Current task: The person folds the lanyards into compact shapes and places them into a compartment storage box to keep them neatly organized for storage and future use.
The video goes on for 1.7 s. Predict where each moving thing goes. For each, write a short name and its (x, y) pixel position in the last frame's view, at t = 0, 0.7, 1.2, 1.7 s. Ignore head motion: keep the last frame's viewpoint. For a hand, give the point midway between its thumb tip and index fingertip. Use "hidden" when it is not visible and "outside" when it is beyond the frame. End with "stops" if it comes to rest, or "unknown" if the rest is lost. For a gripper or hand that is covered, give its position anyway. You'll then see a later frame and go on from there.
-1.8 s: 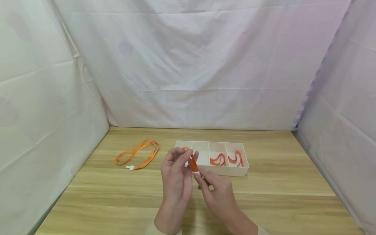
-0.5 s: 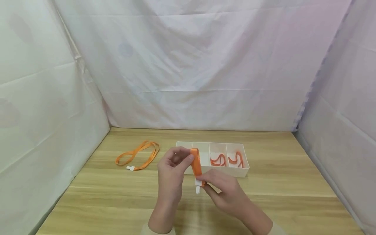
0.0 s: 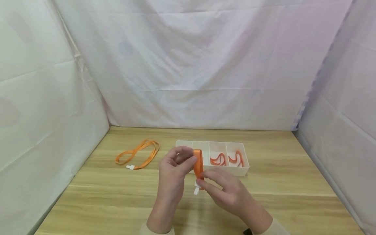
left hand: (195, 156) (201, 160) (203, 164) (202, 165)
right hand: (200, 186) (204, 178) (204, 167) (204, 168)

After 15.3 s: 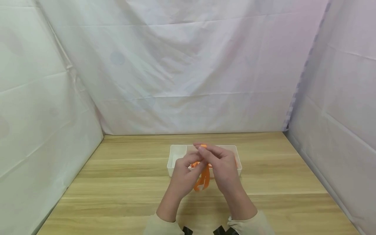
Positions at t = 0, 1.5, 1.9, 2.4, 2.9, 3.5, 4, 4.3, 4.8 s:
orange lanyard with white clip: (204, 170) (202, 168) (203, 167) (205, 165) (207, 163) (207, 165) (204, 162) (205, 164) (208, 162)
left hand: (212, 161) (211, 170) (211, 171) (210, 178) (214, 179) (213, 177) (212, 172) (212, 171) (213, 178)
right hand: (197, 149) (197, 149) (199, 148) (199, 145) (201, 142) (198, 144) (196, 146) (197, 145) (207, 137)

